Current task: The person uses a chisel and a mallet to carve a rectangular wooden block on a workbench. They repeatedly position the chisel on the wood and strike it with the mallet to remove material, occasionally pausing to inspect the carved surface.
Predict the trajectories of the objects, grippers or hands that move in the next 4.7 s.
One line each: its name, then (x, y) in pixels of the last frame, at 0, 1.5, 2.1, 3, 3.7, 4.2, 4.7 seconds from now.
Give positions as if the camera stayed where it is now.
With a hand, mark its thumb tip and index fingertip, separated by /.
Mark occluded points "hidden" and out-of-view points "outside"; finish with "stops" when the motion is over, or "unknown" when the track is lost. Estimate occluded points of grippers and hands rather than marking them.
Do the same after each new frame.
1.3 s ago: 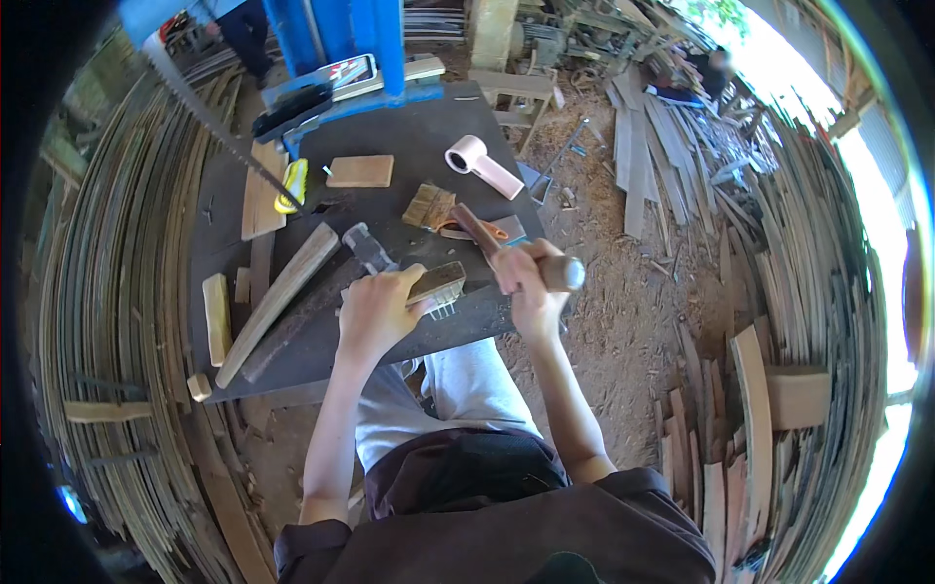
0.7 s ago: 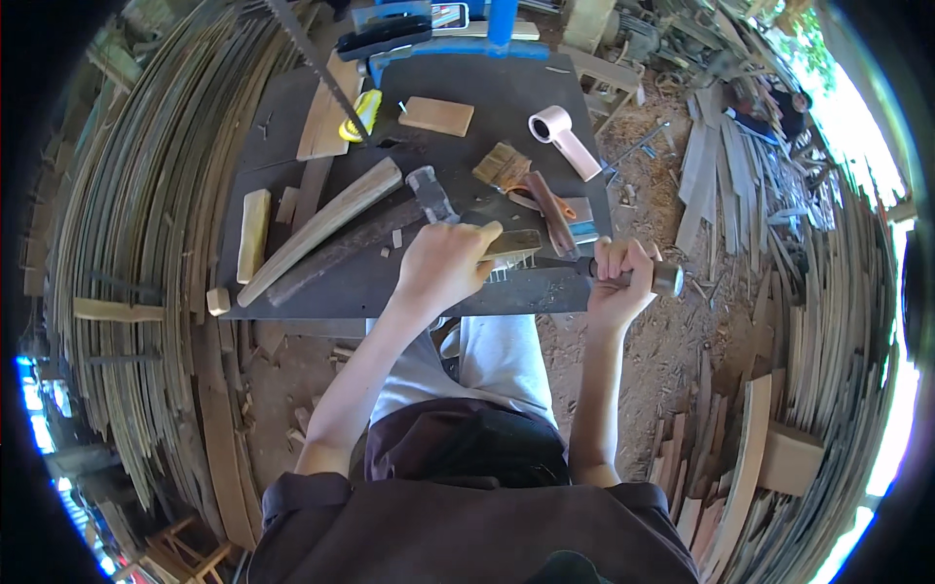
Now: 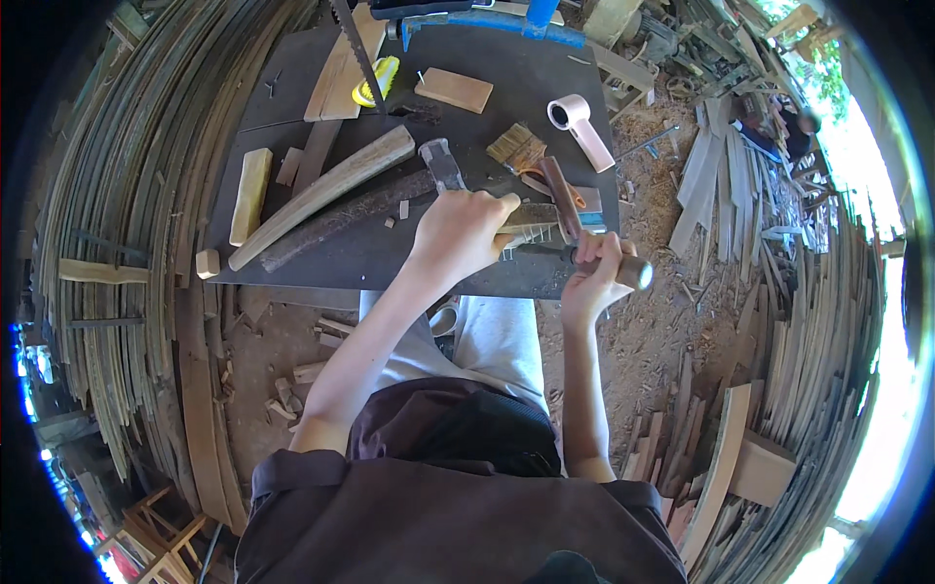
wide chisel with dark wooden handle: (581, 257) (605, 284) (590, 272) (622, 278) (635, 276) (638, 278) (642, 273)
right hand: (607, 234)/(606, 255) (638, 267)/(637, 285) (618, 251)/(621, 266) (669, 276)/(661, 294) (692, 272)/(687, 293) (693, 267)/(686, 294) (698, 249)/(697, 277)

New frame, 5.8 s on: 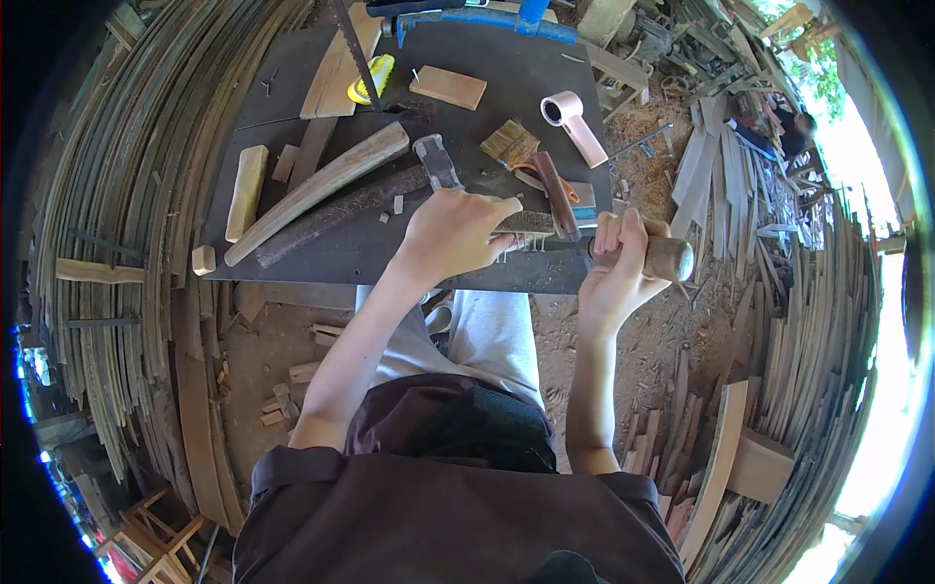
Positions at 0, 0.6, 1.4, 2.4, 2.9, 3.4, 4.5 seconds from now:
wide chisel with dark wooden handle: (599, 250) (612, 263) (578, 254) (572, 341) (577, 335) (594, 330) (555, 341)
rectangular wooden block with marked lines: (522, 228) (521, 228) (519, 222) (453, 294) (484, 252) (494, 255) (501, 253)
left hand: (511, 243)/(512, 210) (511, 241)/(508, 211) (512, 235)/(511, 206) (444, 357)/(463, 311) (499, 305)/(521, 272) (518, 304)/(538, 272) (502, 248)/(490, 211)
right hand: (635, 218)/(640, 236) (648, 239)/(653, 260) (601, 234)/(603, 247) (580, 377)/(597, 346) (578, 379)/(595, 346) (596, 372)/(612, 342) (561, 385)/(565, 361)

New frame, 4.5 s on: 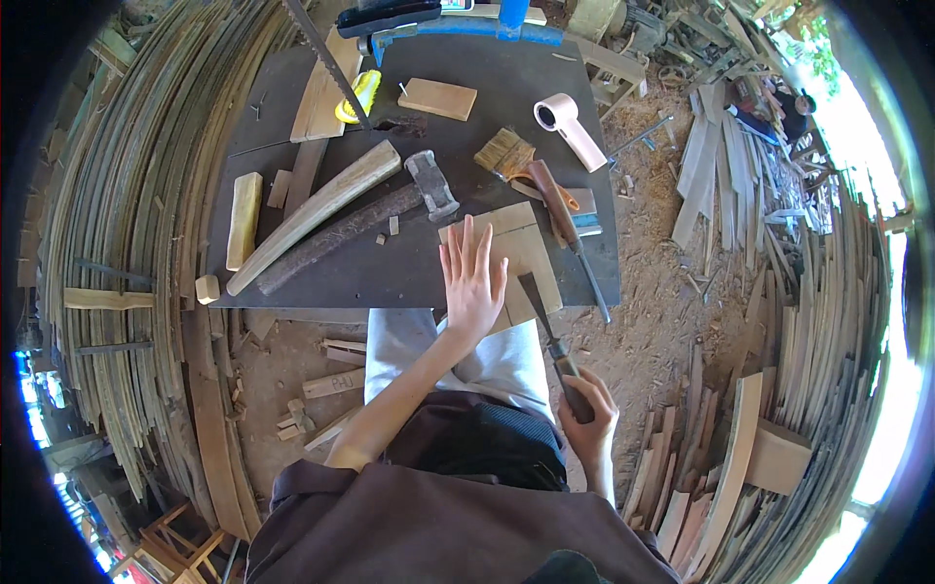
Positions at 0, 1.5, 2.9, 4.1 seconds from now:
wide chisel with dark wooden handle: (560, 355) (597, 305) (643, 347) (610, 310)
rectangular wooden block with marked lines: (501, 267) (518, 267) (539, 310) (500, 286)
metal-headed mallet with dark handle: (378, 212) (357, 225) (424, 251) (340, 288)
left hand: (502, 261)/(487, 226) (414, 213)/(404, 190) (469, 245)/(458, 228) (399, 246)/(397, 226)
right hand: (568, 398)/(571, 375) (544, 323)/(553, 328) (582, 367)/(598, 361) (552, 333)/(565, 330)

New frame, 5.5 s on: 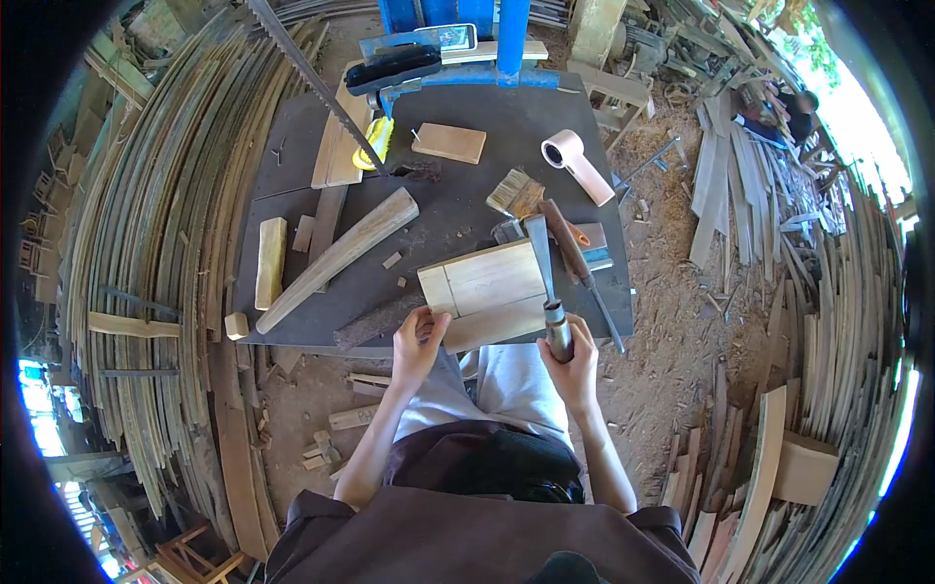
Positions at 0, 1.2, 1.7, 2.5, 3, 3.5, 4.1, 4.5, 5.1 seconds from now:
wide chisel with dark wooden handle: (554, 307) (536, 295) (536, 292) (528, 343) (515, 355) (488, 355) (496, 355) (507, 350) (504, 347)
rectangular wooden block with marked lines: (485, 295) (457, 285) stops
left hand: (447, 319)/(437, 312) (417, 313)/(419, 309) (420, 315)/(425, 330) (412, 276)/(385, 257) (417, 268)/(399, 250) stops
right hand: (546, 341)/(556, 326) (524, 335)/(533, 313) (523, 330)/(531, 314) (528, 386)/(539, 368) (535, 404)/(538, 365) (494, 412)/(486, 397) (499, 400)/(495, 387) (515, 393)/(510, 378) (518, 395)/(512, 378)

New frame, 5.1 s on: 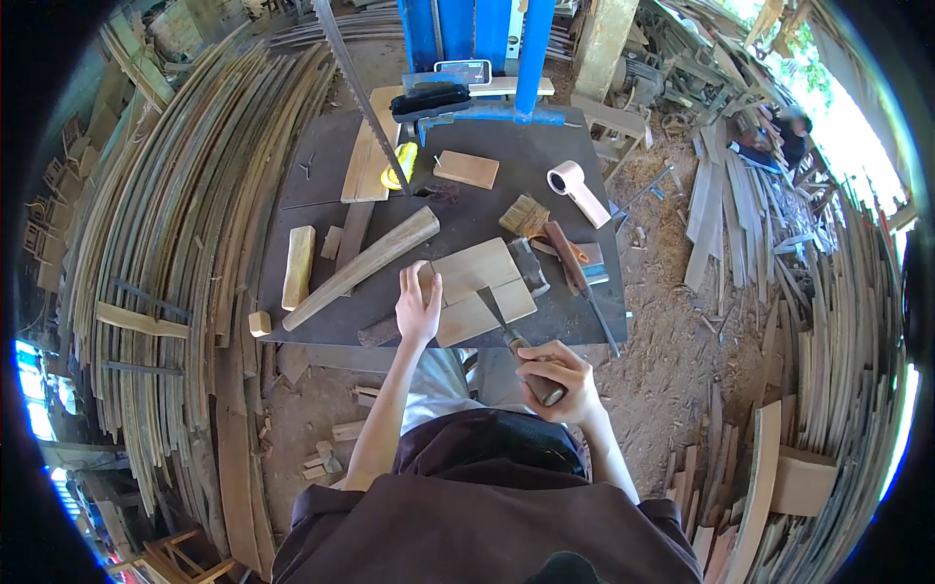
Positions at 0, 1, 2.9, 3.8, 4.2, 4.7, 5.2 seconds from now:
left hand: (438, 277)/(423, 263) (438, 278)/(423, 264) (419, 401)/(407, 400) (504, 357)/(498, 356) (502, 382)/(497, 361) (437, 286)/(417, 264) (452, 289)/(428, 262)
right hand: (527, 386)/(523, 369) (512, 396)/(507, 382) (520, 396)/(517, 382) (522, 393)/(518, 380) (526, 393)/(521, 378) (542, 381)/(532, 347) (535, 379)/(529, 351)

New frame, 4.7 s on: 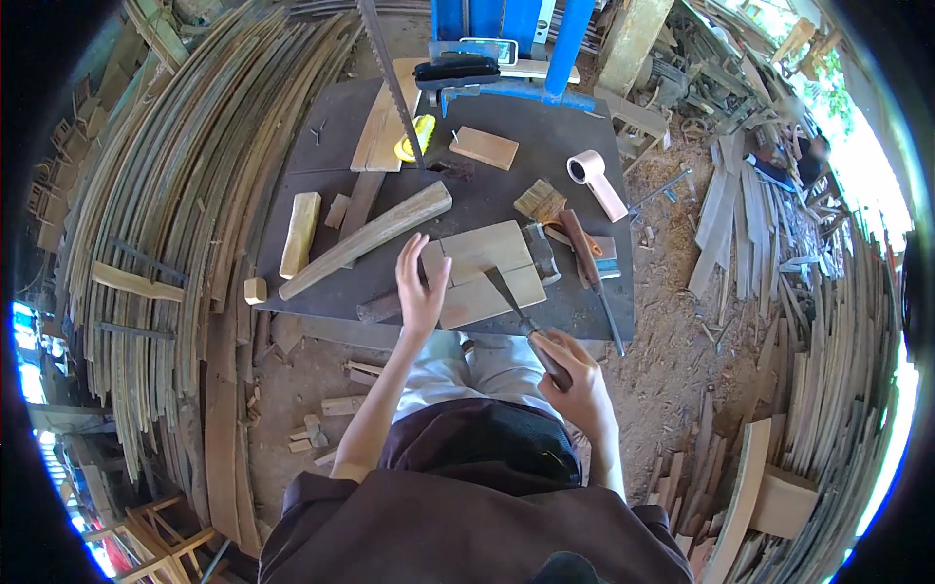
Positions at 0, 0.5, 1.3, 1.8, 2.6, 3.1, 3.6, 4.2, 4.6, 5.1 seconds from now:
wide chisel with dark wooden handle: (530, 328) (533, 340) (519, 330) (516, 333) (502, 315) (503, 305) (506, 301) (501, 296) (521, 330) (527, 333)
right hand: (547, 373)/(541, 337) (539, 370)/(537, 341) (527, 360)/(522, 330) (526, 362)/(521, 332) (513, 347)/(509, 319) (512, 338)/(508, 310) (515, 334)/(511, 304) (509, 329)/(508, 302) (529, 362)/(526, 333) (535, 366)/(535, 340)

